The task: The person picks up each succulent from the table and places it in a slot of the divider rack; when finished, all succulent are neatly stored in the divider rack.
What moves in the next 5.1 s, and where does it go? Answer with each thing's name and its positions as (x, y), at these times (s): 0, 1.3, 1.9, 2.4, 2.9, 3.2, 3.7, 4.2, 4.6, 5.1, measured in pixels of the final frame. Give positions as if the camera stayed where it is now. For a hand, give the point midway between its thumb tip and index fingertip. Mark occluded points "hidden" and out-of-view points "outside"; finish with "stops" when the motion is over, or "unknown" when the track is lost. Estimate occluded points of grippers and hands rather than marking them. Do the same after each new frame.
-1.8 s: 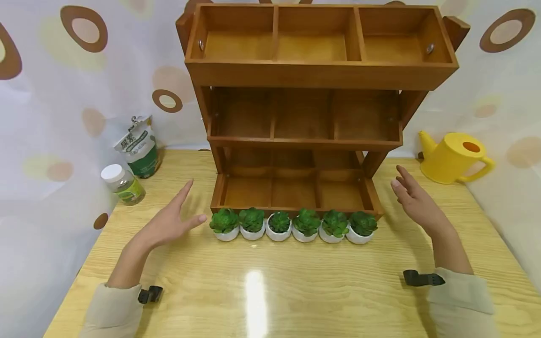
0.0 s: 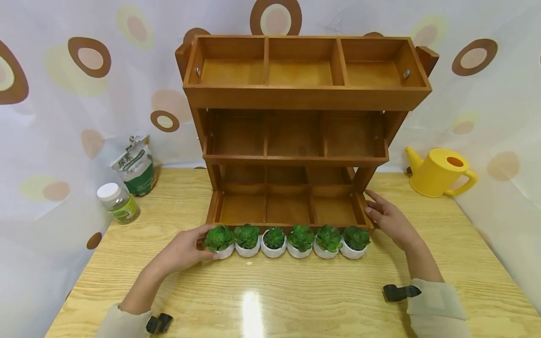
succulent in white pot: (220, 242) (220, 208) (227, 200) (237, 201) (243, 204) stops
left hand: (228, 237) (227, 205) (235, 197) (244, 198) (248, 200) (250, 201) (251, 203) (249, 197) (243, 198) (237, 212)

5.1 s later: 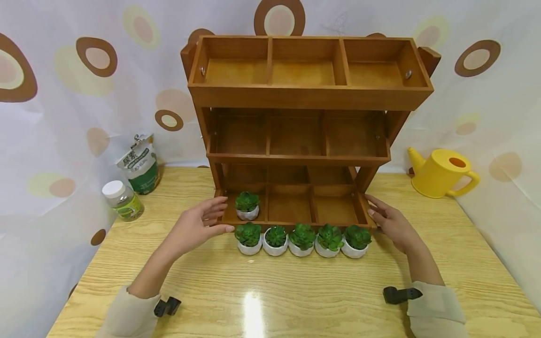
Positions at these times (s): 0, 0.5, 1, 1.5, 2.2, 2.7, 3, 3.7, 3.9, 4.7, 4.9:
succulent in white pot: (249, 238) (249, 238) (249, 238) (249, 239) (250, 241) (250, 241) (250, 241) (252, 221) (257, 217) (272, 205) (276, 203)
left hand: (239, 210) (241, 227) (249, 232) (253, 233) (257, 236) (257, 237) (258, 237) (259, 220) (264, 216) (279, 205) (283, 204)

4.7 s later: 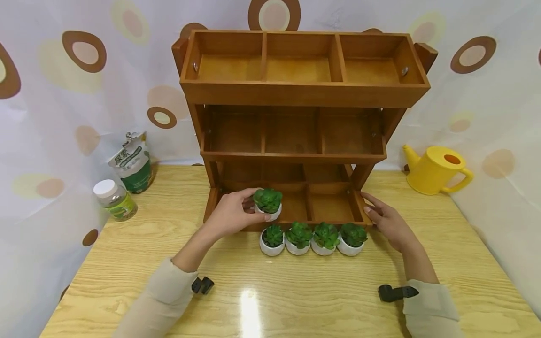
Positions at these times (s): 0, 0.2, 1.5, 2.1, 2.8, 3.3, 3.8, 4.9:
succulent in white pot: (268, 204) (272, 202) (291, 203) stops
left hand: (274, 203) (279, 202) (295, 201) (297, 199) (297, 199) (295, 195) (276, 206) (274, 234)

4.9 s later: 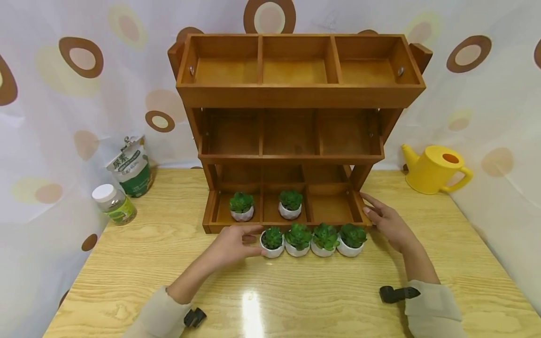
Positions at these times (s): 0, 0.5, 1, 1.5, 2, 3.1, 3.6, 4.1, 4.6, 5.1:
small dark succulent in white pot: (272, 242) (272, 242) (272, 245) (272, 247) (273, 243) (298, 208) (309, 203) (316, 199) (322, 197) (333, 197)
left hand: (273, 235) (276, 237) (280, 240) (282, 242) (283, 239) (307, 206) (317, 201) (324, 197) (330, 194) (340, 194)

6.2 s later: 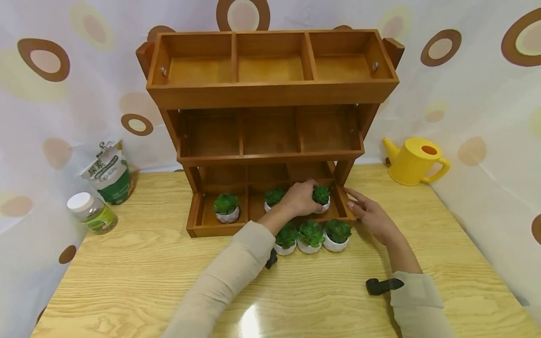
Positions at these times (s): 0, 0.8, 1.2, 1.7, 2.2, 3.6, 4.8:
left hand: (326, 195) (327, 195) (330, 191) (320, 188) (312, 191) (277, 231) (289, 240)

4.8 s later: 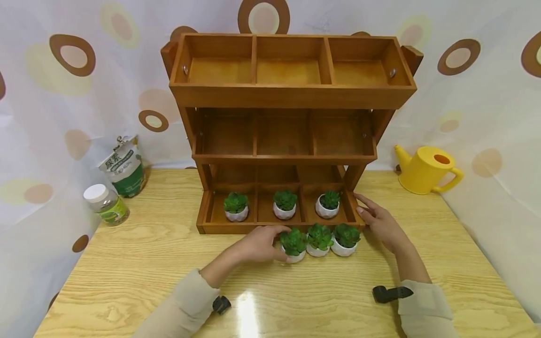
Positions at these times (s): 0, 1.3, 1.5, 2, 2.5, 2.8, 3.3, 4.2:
succulent in white pot: (293, 245) (280, 224) (274, 213) (251, 176) (229, 147) (224, 136) (226, 134) (232, 136)
left hand: (298, 241) (287, 222) (282, 213) (260, 178) (239, 149) (233, 139) (235, 135) (241, 138)

